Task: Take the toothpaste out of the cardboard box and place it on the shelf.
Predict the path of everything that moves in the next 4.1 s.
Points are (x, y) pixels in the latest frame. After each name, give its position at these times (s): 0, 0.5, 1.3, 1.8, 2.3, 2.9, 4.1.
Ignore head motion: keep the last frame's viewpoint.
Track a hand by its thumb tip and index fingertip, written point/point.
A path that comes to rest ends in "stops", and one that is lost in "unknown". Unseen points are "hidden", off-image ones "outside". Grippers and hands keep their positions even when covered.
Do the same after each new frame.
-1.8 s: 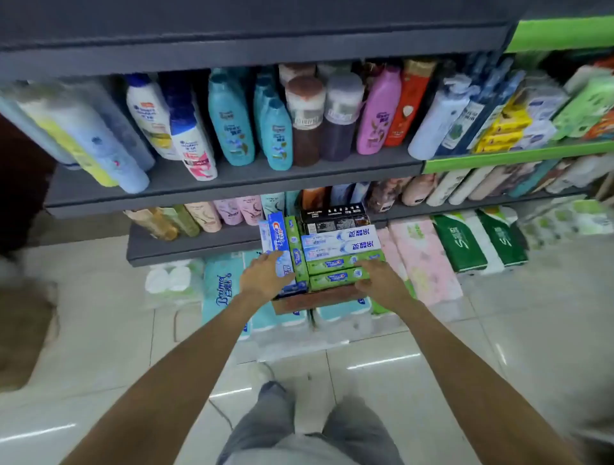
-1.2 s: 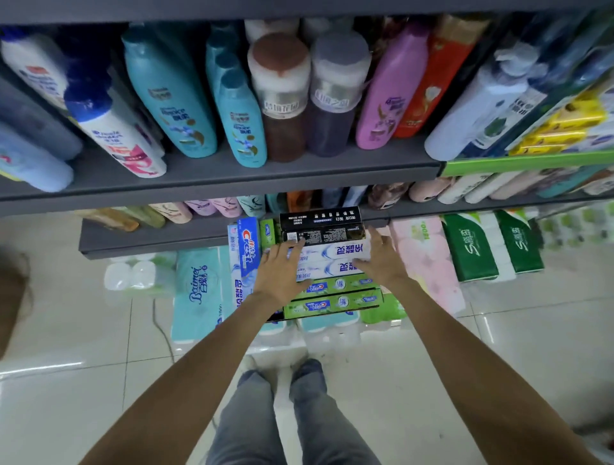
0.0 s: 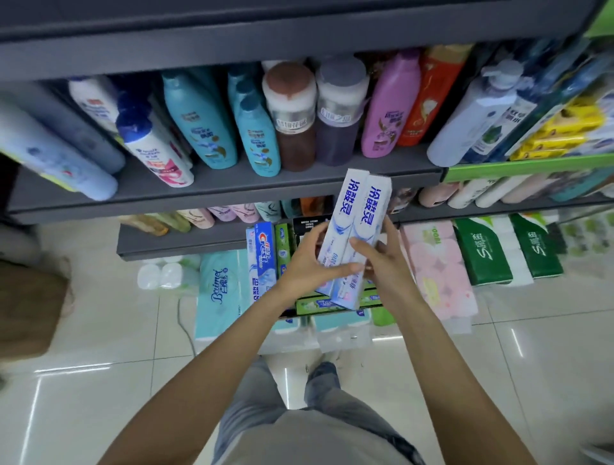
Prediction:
white Lengsuanling toothpaste box: (341, 230) (251, 236) outside outside outside outside hidden
white Lengsuanling toothpaste box: (363, 240) (366, 234) outside outside outside hidden hidden
left hand: (360, 267)/(342, 228) (260, 268)/(252, 237) outside outside outside outside (283, 269)/(273, 238)
right hand: (351, 242)/(369, 214) (345, 249)/(358, 210) outside outside outside outside (348, 289)/(341, 261)

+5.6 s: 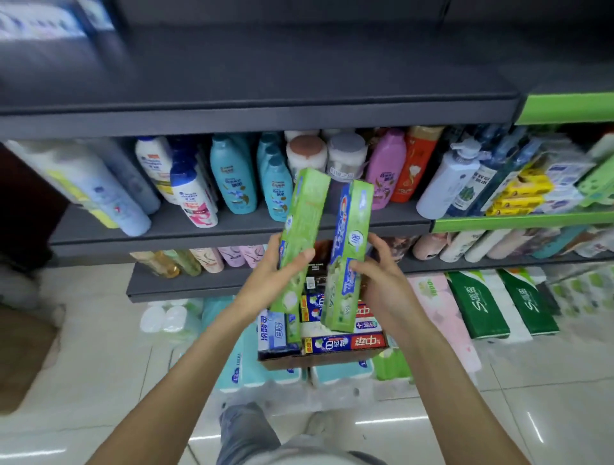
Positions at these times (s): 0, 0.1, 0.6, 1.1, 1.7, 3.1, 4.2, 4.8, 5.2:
green Crest toothpaste box: (299, 242) (262, 219) (74, 32) (38, 21) outside outside stops
green Crest toothpaste box: (348, 256) (344, 242) (232, 66) outside outside stops
blue Crest toothpaste box: (278, 331) (278, 331) (278, 331) (278, 331) (278, 331) (278, 331) (275, 301) (224, 297) (197, 256)
green Crest toothpaste box: (294, 328) (294, 328) (294, 328) (294, 328) (294, 328) (294, 328) (290, 299) (292, 290) (268, 221)
left hand: (320, 251)/(303, 233) (279, 231)/(270, 218) (97, 80)/(59, 32) (50, 58)/(20, 6) outside (255, 208)/(262, 204) (281, 305)/(266, 291) (230, 290)/(227, 286) (194, 246)/(203, 234)
right hand: (347, 263)/(352, 233) (343, 245)/(338, 221) (222, 90)/(223, 46) (181, 5)/outside outside (298, 219)/(294, 212) (286, 301)/(299, 298) (291, 295)/(296, 292) (281, 228)/(272, 203)

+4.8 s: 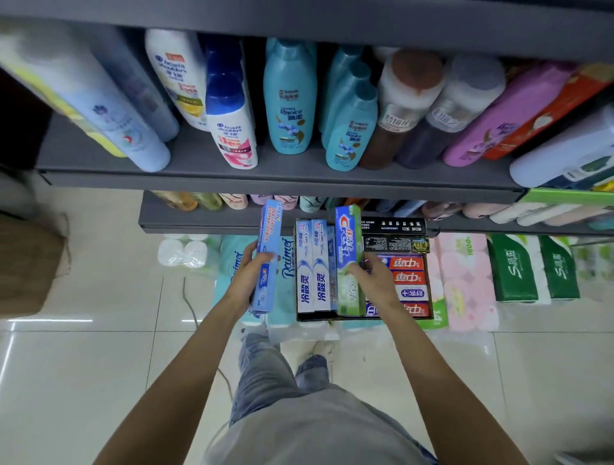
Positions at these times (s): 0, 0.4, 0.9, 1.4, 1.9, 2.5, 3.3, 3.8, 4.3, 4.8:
blue Crest toothpaste box: (267, 257) (259, 235) outside outside outside outside stops
green Crest toothpaste box: (349, 261) (379, 208) outside outside outside stops
white Lengsuanling toothpaste box: (320, 266) (320, 266) (320, 266) (320, 266) (320, 266) (320, 266) (320, 266) (322, 255) (343, 263) (424, 315)
left hand: (278, 255)/(269, 244) (264, 228)/(267, 203) unknown
right hand: (347, 265)/(351, 261) (387, 215)/(386, 179) outside outside outside outside (316, 289)/(331, 256) (299, 293)/(321, 242) (334, 274)/(348, 256) (367, 284)/(372, 260)

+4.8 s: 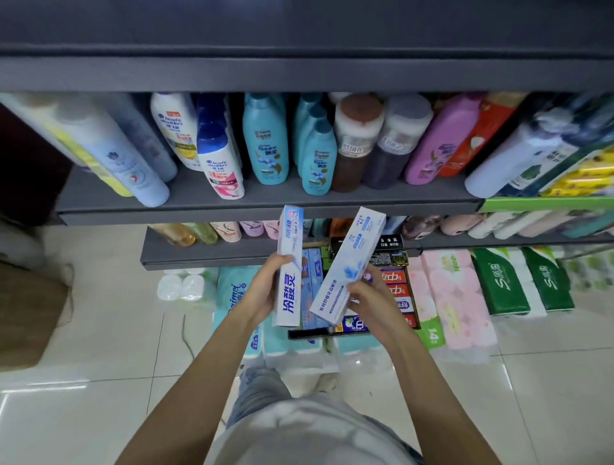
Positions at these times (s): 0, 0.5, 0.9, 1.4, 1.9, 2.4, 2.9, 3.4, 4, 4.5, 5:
white Lengsuanling toothpaste box: (290, 266) (253, 266) (186, 214) outside outside outside stops
white Lengsuanling toothpaste box: (348, 265) (347, 277) (280, 220) outside outside outside outside outside outside stops
left hand: (296, 259)/(300, 259) (255, 247)/(272, 244) (209, 224)/(191, 193) outside outside outside outside outside outside (257, 198)/(271, 186) (325, 292)/(314, 266)
right hand: (345, 289)/(348, 268) (330, 282)/(344, 241) (310, 238)/(317, 166) outside outside outside outside outside outside (309, 206)/(299, 195) (375, 297)/(372, 272)

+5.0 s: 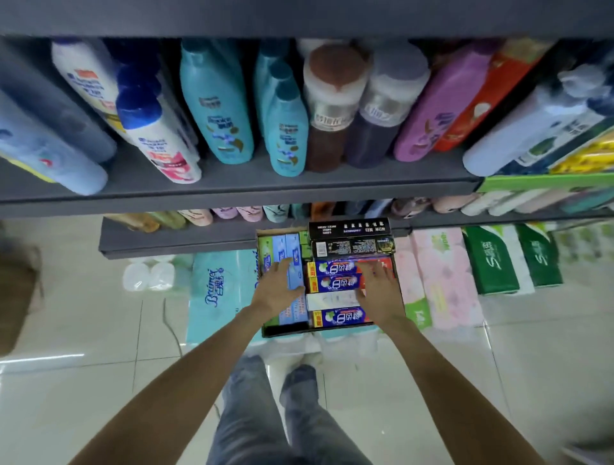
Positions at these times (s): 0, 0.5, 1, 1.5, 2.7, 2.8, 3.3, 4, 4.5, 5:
black toothpaste box: (349, 228) (346, 231) (343, 255) (329, 284) outside outside outside outside hidden hidden
black toothpaste box: (353, 247) (347, 249) (360, 276) (368, 296) outside outside outside hidden hidden hidden
left hand: (304, 287)/(292, 257) (333, 260)/(330, 212) (339, 310)/(311, 260) (320, 286)/(324, 280) outside outside outside outside (333, 270)/(329, 245) (330, 289)/(313, 258)
right hand: (358, 291)/(356, 263) (368, 255)/(354, 213) (391, 266)/(418, 235) (346, 309)/(384, 263) outside outside outside outside (397, 277)/(386, 256) (359, 287)/(354, 249)

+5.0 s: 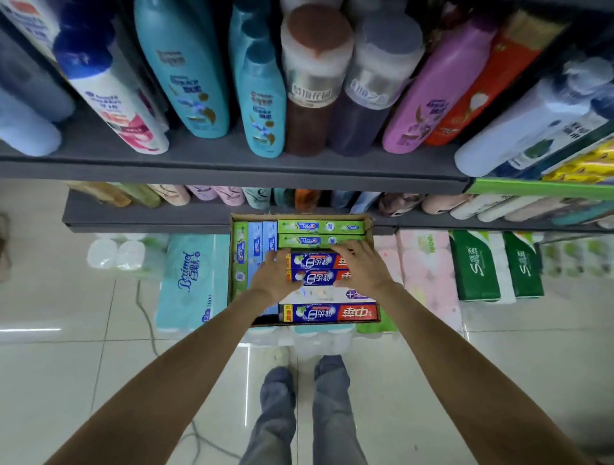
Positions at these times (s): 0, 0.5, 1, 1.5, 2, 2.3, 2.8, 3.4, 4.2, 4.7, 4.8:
red and blue Zhonghua toothpaste box: (321, 260) (319, 253) (323, 258) (323, 260) (278, 244) (268, 246) (270, 251) (266, 267) (251, 218) hidden hidden
red and blue Zhonghua toothpaste box: (321, 277) (322, 271) (324, 277) (324, 277) (321, 273) (316, 275) (317, 267) (344, 291) (444, 254) hidden hidden
left hand: (302, 282)/(288, 248) (304, 270)/(303, 235) (318, 272)/(317, 239) (314, 268)/(314, 237) (274, 251)/(256, 245) (264, 253)/(251, 253) (262, 259)/(251, 256) (260, 275)/(248, 272) (230, 270)/(192, 193) unknown
right hand: (333, 283)/(331, 242) (331, 272)/(324, 237) (338, 268)/(329, 225) (346, 265)/(344, 237) (334, 280)/(326, 252) (322, 282)/(324, 262) (326, 275)/(324, 252) (340, 282)/(338, 279) (419, 268)/(445, 194) unknown

